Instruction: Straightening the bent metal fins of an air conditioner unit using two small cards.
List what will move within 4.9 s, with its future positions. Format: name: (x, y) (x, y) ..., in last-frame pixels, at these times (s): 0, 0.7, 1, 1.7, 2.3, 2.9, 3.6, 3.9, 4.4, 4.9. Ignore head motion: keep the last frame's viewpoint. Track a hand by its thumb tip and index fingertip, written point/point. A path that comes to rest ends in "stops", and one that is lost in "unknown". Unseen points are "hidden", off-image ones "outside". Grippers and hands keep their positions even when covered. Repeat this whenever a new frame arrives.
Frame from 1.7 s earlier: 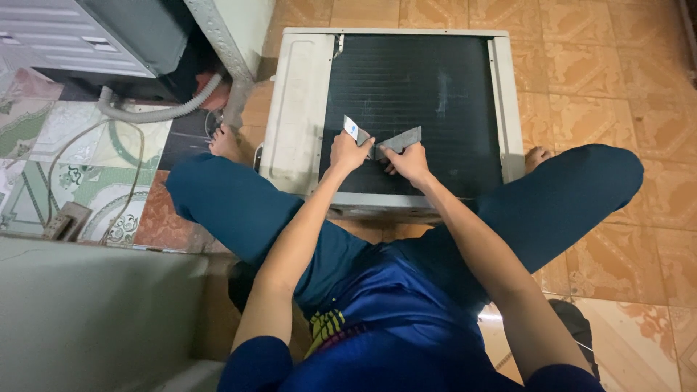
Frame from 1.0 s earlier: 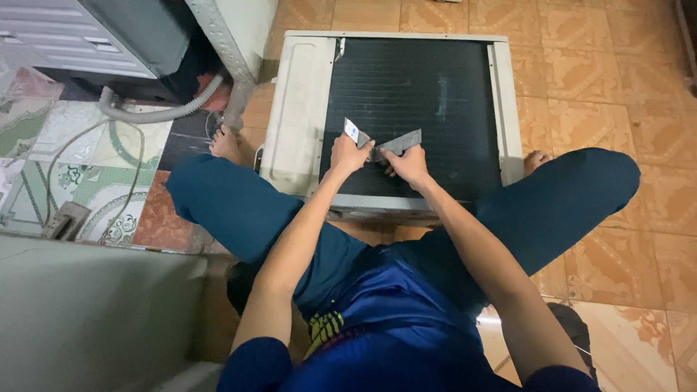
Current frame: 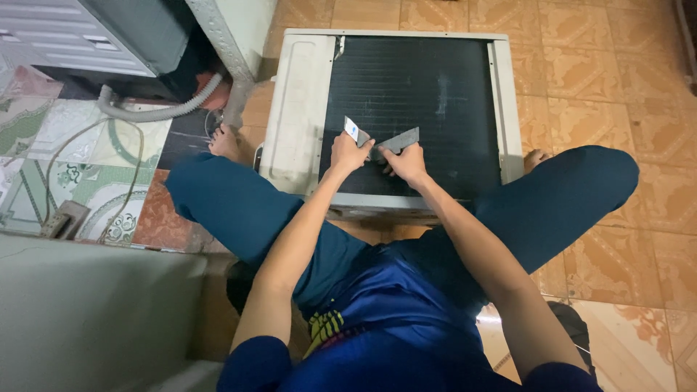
plain gray rectangular card: (399, 142) (399, 141) (399, 141) (399, 142) (411, 128) (508, 91) (644, 39) (423, 125) (404, 151) (400, 155)
left hand: (371, 141)/(356, 140) (371, 140)/(356, 140) (371, 139)/(355, 140) (371, 139)/(355, 141) (370, 138)/(355, 138) (369, 138)/(364, 137) (370, 137)/(368, 136) (373, 139)/(368, 137) (377, 145)/(367, 148) (372, 151)/(369, 152)
right hand: (382, 147)/(387, 147) (380, 148)/(387, 148) (381, 147)/(390, 146) (382, 148)/(391, 147) (395, 130)/(399, 129) (639, 49)/(643, 44) (642, 18)/(644, 63) (407, 129)/(408, 128) (385, 153)/(393, 170) (380, 151)/(387, 173)

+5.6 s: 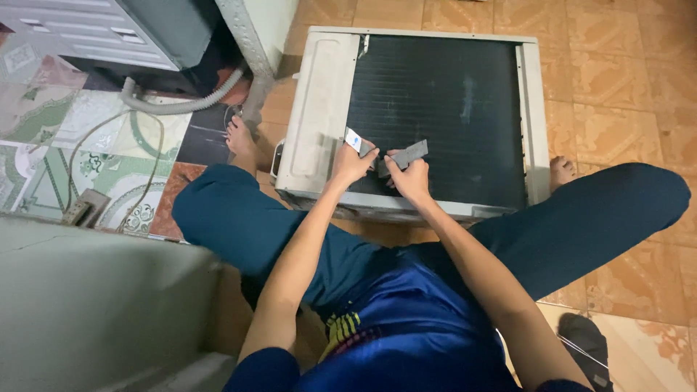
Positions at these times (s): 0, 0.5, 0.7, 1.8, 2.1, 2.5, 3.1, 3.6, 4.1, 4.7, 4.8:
small card with white and blue label: (359, 144) (353, 138) (361, 131) (371, 130) (368, 134) (364, 139) stops
left hand: (375, 151)/(372, 150) (368, 140)/(368, 141) (377, 136)/(370, 139) (380, 143)/(373, 145) (379, 145)/(374, 146) (377, 147)/(368, 150) (379, 148)/(365, 151) (378, 146)/(363, 149) (372, 144)/(360, 147) stops

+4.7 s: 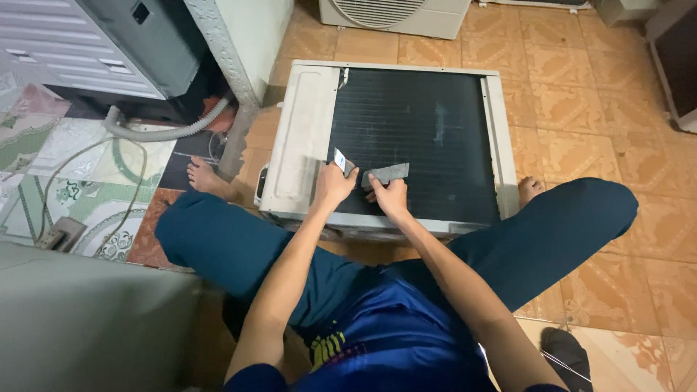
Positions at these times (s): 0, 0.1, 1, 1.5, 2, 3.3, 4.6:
right hand: (368, 176)/(370, 186) (368, 175)/(370, 186) (363, 180)/(367, 185) (363, 180)/(368, 185) (359, 181)/(368, 181) (364, 183)/(367, 168) (367, 177)/(369, 180)

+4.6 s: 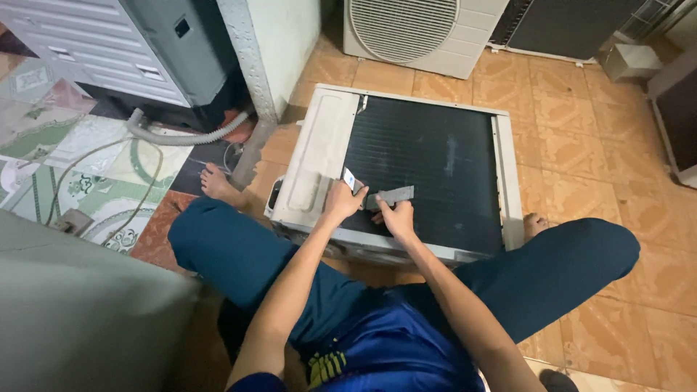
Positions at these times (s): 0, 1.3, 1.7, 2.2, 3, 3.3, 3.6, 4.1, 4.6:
small card with white and blue label: (353, 183) (351, 181) (350, 181) (350, 181) (348, 179) (348, 179) (347, 178) (346, 178) (337, 173)
left hand: (367, 187)/(357, 192) (367, 187)/(359, 189) (366, 185)/(355, 189) (365, 184)/(350, 188) (362, 183)/(347, 186) (362, 184)/(347, 187) (359, 182)/(349, 186) (361, 182)/(347, 185) (352, 178)/(338, 182)

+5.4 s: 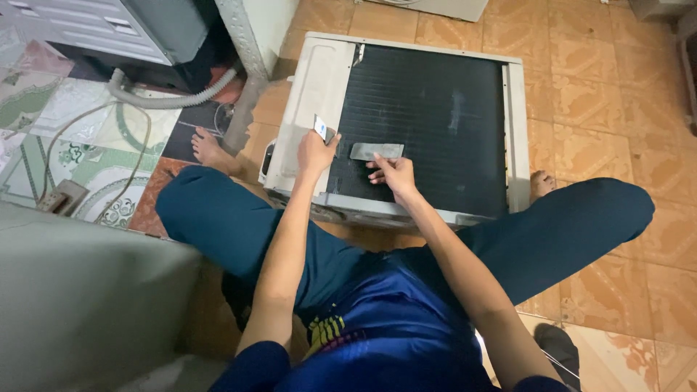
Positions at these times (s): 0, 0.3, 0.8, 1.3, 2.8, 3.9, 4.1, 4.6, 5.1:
small card with white and blue label: (325, 131) (326, 131) (335, 137) (343, 134) (351, 127) stops
left hand: (340, 135)/(324, 141) (338, 138)/(323, 144) (347, 143)/(338, 146) (353, 139)/(349, 142) (359, 137)/(355, 134) (358, 136)/(355, 133) (357, 138)/(355, 135) stops
right hand: (375, 155)/(373, 162) (385, 153)/(384, 162) (389, 163)/(386, 166) stops

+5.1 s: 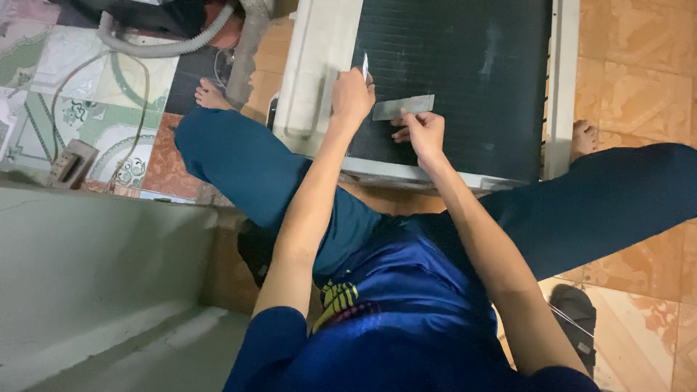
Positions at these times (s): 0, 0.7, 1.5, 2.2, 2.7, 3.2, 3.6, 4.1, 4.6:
right hand: (405, 111)/(399, 121) (405, 111)/(398, 123) (404, 112)/(398, 122) (404, 112)/(397, 122) (404, 112)/(397, 122) (405, 112)/(398, 120) (399, 111)/(391, 122) (398, 111)/(389, 123) (391, 108)/(391, 120)

